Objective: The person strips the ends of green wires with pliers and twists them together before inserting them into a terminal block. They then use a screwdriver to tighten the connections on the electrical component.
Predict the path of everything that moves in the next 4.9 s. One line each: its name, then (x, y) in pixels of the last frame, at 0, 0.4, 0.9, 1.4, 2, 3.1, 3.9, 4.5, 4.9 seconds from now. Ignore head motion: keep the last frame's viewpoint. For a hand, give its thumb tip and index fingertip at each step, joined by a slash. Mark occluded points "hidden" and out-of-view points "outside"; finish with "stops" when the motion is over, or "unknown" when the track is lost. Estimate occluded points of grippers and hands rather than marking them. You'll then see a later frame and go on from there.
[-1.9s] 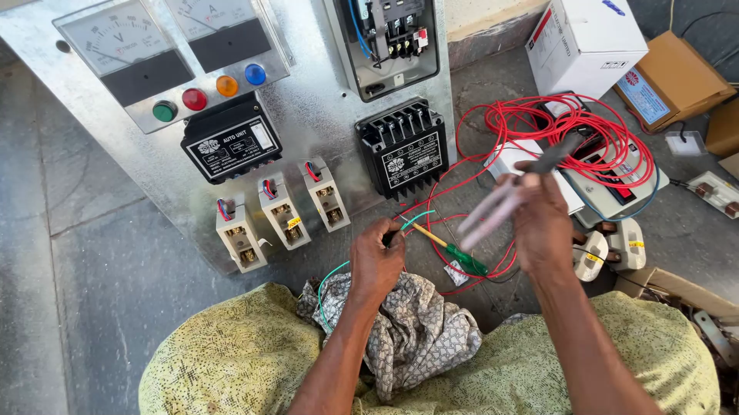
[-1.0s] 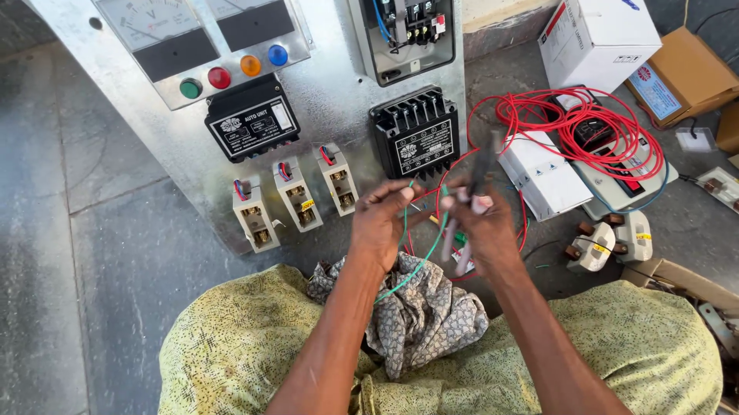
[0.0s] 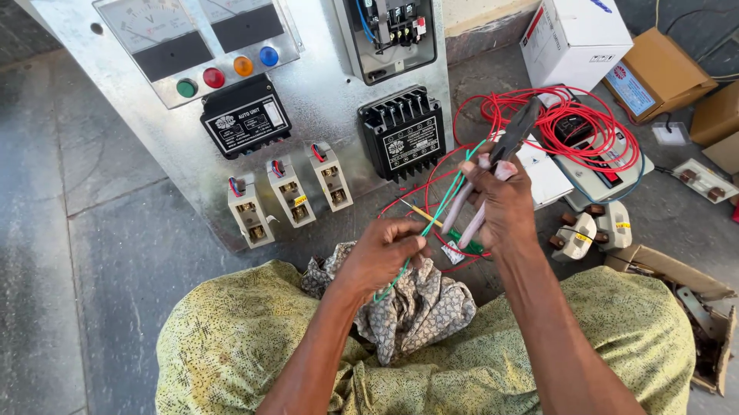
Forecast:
pliers with pink handles: (494, 164) (515, 165) (535, 175) (539, 180) (535, 193) (531, 195) (479, 209) (468, 211) (465, 234)
green wire: (434, 221) (447, 208) (450, 213) (441, 222) (440, 215) (433, 215) (431, 233) (426, 228) (408, 219)
left hand: (424, 240)/(431, 243) (402, 230)/(409, 250) (401, 247)/(404, 236) (370, 257)/(398, 220) (370, 231)/(375, 213) (357, 235)/(354, 229) (432, 224)/(433, 206) (436, 227)/(435, 213) (416, 215)/(422, 217)
right hand: (465, 167)/(485, 161) (486, 166)/(507, 162) (515, 170)/(532, 167) (517, 173)/(531, 166) (517, 180)/(532, 185) (509, 186)/(528, 188) (445, 215)/(459, 202) (442, 215)/(451, 208) (448, 251)/(443, 216)

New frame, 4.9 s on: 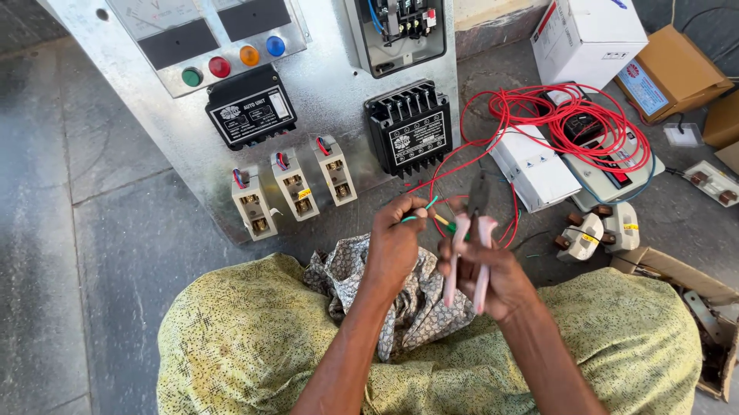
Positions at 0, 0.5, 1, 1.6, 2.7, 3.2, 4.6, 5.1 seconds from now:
pliers with pink handles: (473, 231) (449, 231) (449, 235) (446, 234) (452, 254) (443, 246) (447, 293) (487, 255)
green wire: (416, 214) (405, 220) (422, 232) (418, 231) (431, 241) (415, 205) (444, 221) (389, 183)
left hand: (424, 211)/(430, 213) (429, 211)/(428, 217) (428, 216)/(425, 213) (426, 217)/(425, 215) (432, 215)/(431, 211) (410, 208)/(420, 216) (413, 216)/(414, 231) (348, 183)/(357, 194)
right hand: (456, 247)/(451, 212) (449, 263)/(453, 204) (438, 265)/(441, 253) (441, 262)/(443, 242) (454, 221)/(433, 220) (428, 229)/(427, 203) (402, 246)/(407, 262) (512, 167)/(497, 197)

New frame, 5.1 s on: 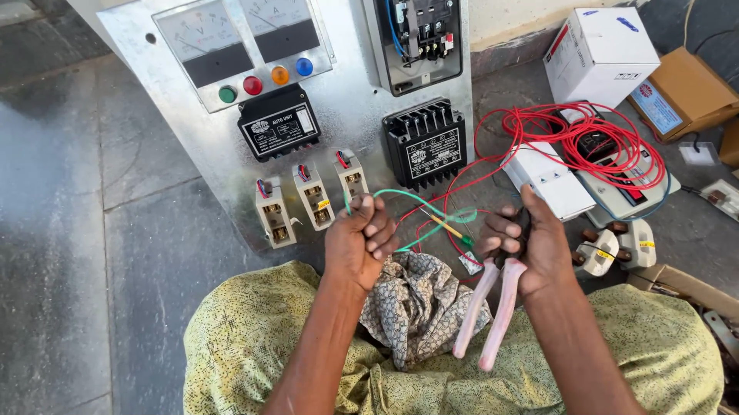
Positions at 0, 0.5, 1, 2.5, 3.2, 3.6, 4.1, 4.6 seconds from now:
pliers with pink handles: (503, 271) (466, 284) (435, 286) (440, 252) (438, 245) (439, 245) (444, 257) (442, 246)
green wire: (410, 198) (409, 194) (409, 199) (409, 195) (424, 213) (420, 213) (415, 202) (448, 212)
left hand: (370, 197)/(379, 208) (365, 198)/(374, 207) (394, 205)/(401, 211) (402, 214)/(403, 208) (412, 217)/(414, 215) (416, 221)/(415, 223) (398, 213)/(396, 212) (411, 221)/(415, 223)
right hand: (529, 186)/(514, 215) (479, 241)/(460, 258) (426, 270)/(417, 266) (436, 286)/(434, 269) (433, 278)/(431, 257) (427, 270)/(438, 245) (424, 275)/(422, 277) (429, 271)/(434, 248)

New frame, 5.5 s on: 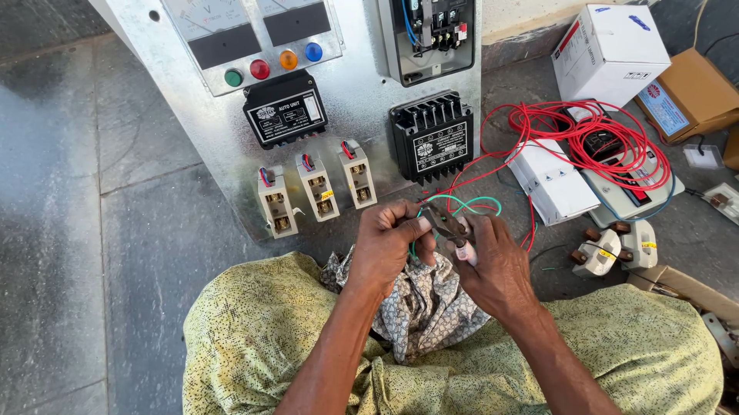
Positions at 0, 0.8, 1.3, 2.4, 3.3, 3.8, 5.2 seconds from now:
pliers with pink handles: (457, 237) (450, 243) (460, 242) (471, 252) (431, 291) (410, 311) hidden
green wire: (453, 199) (441, 189) (475, 208) (416, 160) (419, 163) (392, 157) (373, 115)
left hand: (427, 221)/(429, 228) (433, 223)/(428, 226) (434, 227)/(428, 238) (363, 203)/(374, 209) (384, 178)/(392, 186) (368, 179)/(373, 188) (359, 145)/(372, 156)
right hand: (453, 248)/(468, 217) (434, 261)/(441, 251) (460, 260)/(469, 214) (471, 208)/(467, 206) (386, 229)/(388, 236) (404, 219)/(396, 244) (414, 228)/(418, 231)

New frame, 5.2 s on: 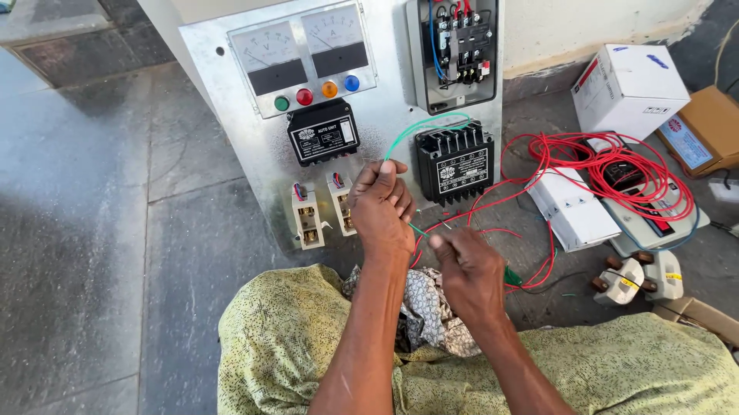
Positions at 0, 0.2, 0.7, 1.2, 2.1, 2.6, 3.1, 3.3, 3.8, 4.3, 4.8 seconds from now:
green wire: (402, 136) (409, 140) (380, 135) (328, 143) (547, 129) (618, 136) (589, 126) (557, 117) (492, 115) (448, 153) (441, 156)
left hand: (389, 162)/(400, 172) (394, 168)/(407, 178) (356, 176)/(376, 187) (302, 197)/(328, 207) (489, 162)/(508, 180) (586, 159)/(599, 179) (533, 157)/(550, 175) (503, 152)/(519, 170) (459, 152)/(476, 163) (456, 158)/(459, 152) (447, 150)/(455, 143)
right hand: (435, 239)/(439, 242) (446, 250)/(442, 263) (444, 280)/(445, 257) (450, 253)/(436, 259) (546, 265)/(533, 260) (577, 249)/(581, 243) (605, 257)/(591, 270) (543, 272)/(530, 249) (516, 218)/(508, 207) (540, 210)/(533, 210) (524, 220)/(520, 225)

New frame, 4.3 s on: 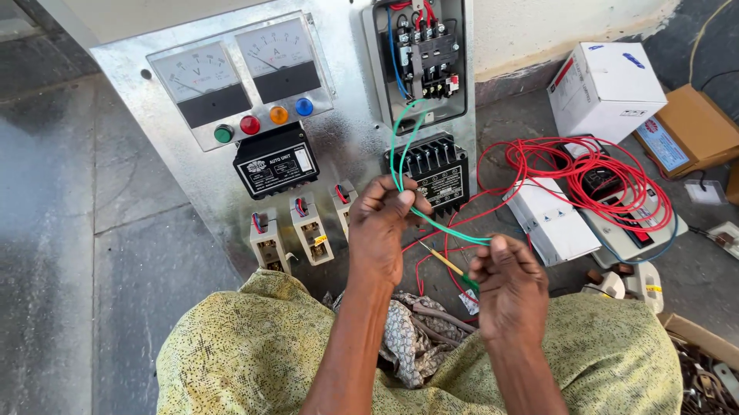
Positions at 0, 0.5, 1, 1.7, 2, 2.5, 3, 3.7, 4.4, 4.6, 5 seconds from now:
green wire: (401, 184) (397, 183) (408, 212) (424, 226) (425, 228) (426, 231) (417, 228) (397, 212) (397, 194) (401, 194) (384, 203)
left hand: (408, 193)/(411, 185) (400, 181)/(408, 173) (404, 188)/(415, 192) (424, 209)/(433, 218) (427, 213)/(439, 220) (427, 215)/(440, 220) (416, 206)/(427, 212) (386, 194)/(395, 193) (405, 208)/(411, 214) (420, 222)/(412, 235) (427, 245)/(436, 238)
right hand: (501, 242)/(494, 241) (488, 246)/(484, 251) (484, 214)/(473, 206) (450, 184)/(438, 195) (462, 178)/(442, 192) (461, 179)/(444, 177) (453, 221)/(433, 227) (453, 261)/(443, 268) (457, 246)/(453, 234) (459, 240)/(458, 234) (452, 243)/(449, 236)

